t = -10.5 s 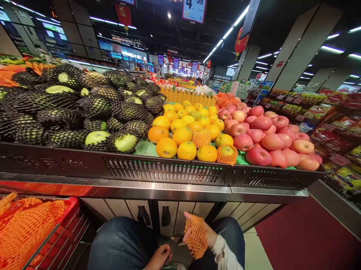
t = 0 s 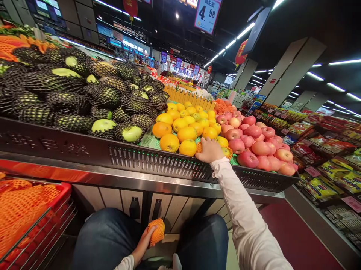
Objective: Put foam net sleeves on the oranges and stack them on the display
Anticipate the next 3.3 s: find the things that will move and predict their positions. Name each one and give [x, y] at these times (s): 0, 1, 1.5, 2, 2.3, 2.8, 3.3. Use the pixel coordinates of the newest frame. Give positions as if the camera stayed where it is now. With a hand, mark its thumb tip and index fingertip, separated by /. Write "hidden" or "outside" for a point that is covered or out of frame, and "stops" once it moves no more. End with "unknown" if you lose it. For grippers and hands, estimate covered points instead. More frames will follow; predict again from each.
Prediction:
orange: [156, 230] [156, 240] [156, 242] [185, 221] [229, 137] [205, 134] [201, 136]
orange foam net sleeve: [157, 231] [155, 242] [155, 243] [182, 218] [228, 136] [203, 134] [200, 135]
right hand: [198, 153]/[202, 144] outside/[153, 228] [149, 261]/[157, 226] [181, 237]/[182, 206] [214, 141]/[236, 129] [201, 136]/[206, 126] [199, 138]/[202, 127]

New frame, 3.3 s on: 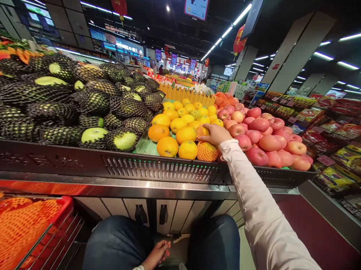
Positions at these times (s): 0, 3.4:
left hand: [171, 238]/[169, 248] [167, 251]/[169, 246]
right hand: [200, 138]/[202, 125] [174, 241]/[172, 238]

